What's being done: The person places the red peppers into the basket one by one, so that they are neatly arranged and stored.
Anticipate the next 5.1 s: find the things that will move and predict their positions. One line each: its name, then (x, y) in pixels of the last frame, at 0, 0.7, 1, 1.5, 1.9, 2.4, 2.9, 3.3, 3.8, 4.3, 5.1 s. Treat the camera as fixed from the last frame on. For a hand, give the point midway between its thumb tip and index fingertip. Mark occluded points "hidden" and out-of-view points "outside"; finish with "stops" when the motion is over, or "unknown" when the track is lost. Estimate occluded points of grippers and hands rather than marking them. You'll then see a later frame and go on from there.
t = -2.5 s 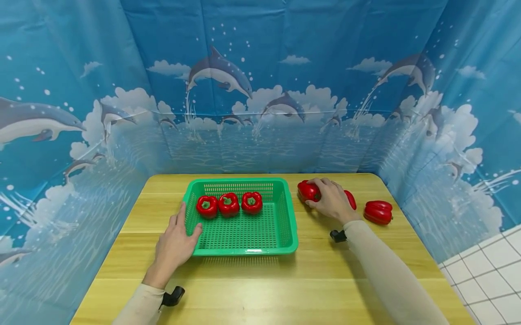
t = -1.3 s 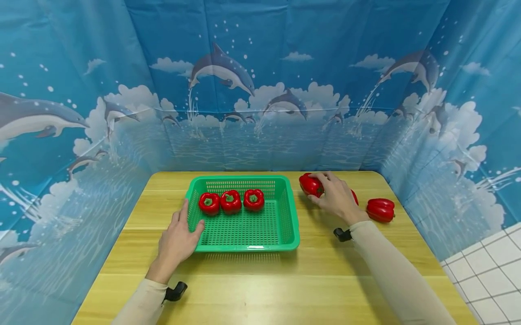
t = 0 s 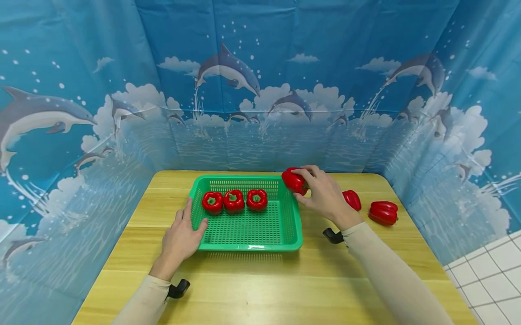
red bell pepper: (295, 181) (275, 187) (267, 189) (255, 194) (245, 198) (234, 204) (222, 212) (217, 217) (211, 219) stops
right hand: (302, 184) (282, 189) (274, 191) (260, 196) (253, 197) (240, 205) (228, 212) (224, 217) (218, 218) stops

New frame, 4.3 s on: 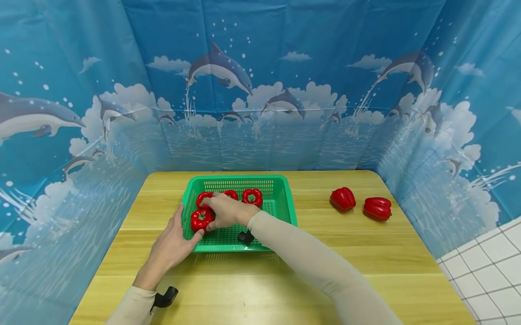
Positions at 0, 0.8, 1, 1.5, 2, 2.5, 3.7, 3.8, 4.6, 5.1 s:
red bell pepper: (343, 199) (343, 199) (343, 199) (343, 199) (343, 199) (343, 199) (334, 195) (333, 194) (314, 190) (297, 192)
right hand: (211, 219) (213, 217) (220, 214) (252, 199) (305, 185) (337, 191) (333, 193) (332, 193) (315, 188) (297, 188)

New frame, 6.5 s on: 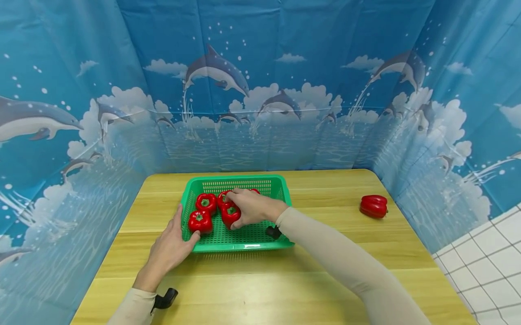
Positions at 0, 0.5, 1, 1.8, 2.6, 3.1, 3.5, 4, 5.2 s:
right hand: (235, 215) (234, 220) (234, 221) (232, 220) (234, 221) (240, 217) (251, 204) (273, 195) (328, 188)

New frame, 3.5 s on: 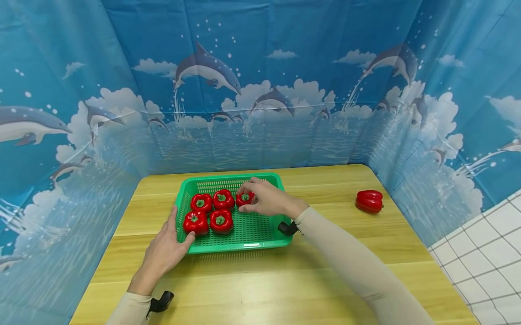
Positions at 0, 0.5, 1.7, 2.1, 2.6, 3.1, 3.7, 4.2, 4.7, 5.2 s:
red bell pepper: (369, 201) (369, 201) (369, 201) (369, 201) (369, 201) (368, 201) (367, 200) (358, 199) (350, 197) (342, 195)
right hand: (246, 203) (268, 193) (323, 185) (349, 187) (371, 193) (374, 199) (374, 198) (367, 197) (359, 196) (351, 193)

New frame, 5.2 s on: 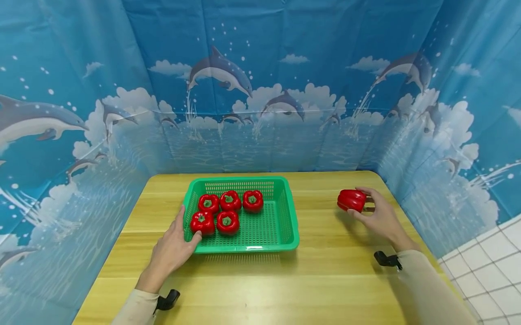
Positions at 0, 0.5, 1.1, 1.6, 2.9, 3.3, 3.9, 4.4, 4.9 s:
red bell pepper: (352, 200) (344, 203) (337, 204) (327, 202) (297, 196) (283, 195) (270, 195) (262, 197) (257, 204)
right hand: (360, 199) (353, 203) (345, 202) (336, 201) (304, 195) (291, 194) (274, 195) (266, 197) (260, 205)

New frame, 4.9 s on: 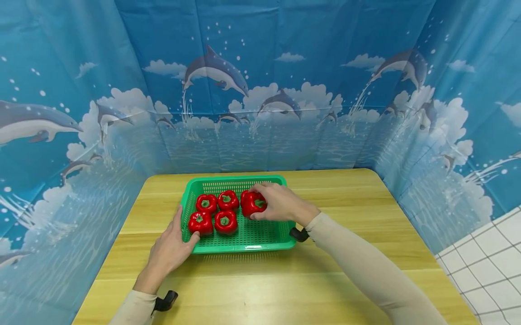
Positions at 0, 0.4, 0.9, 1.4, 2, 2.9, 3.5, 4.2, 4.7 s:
red bell pepper: (255, 204) (253, 212) (252, 216) stops
right hand: (257, 205) (256, 213) (255, 218) (256, 216) (256, 216) (258, 214) (263, 210) (282, 200) (303, 198)

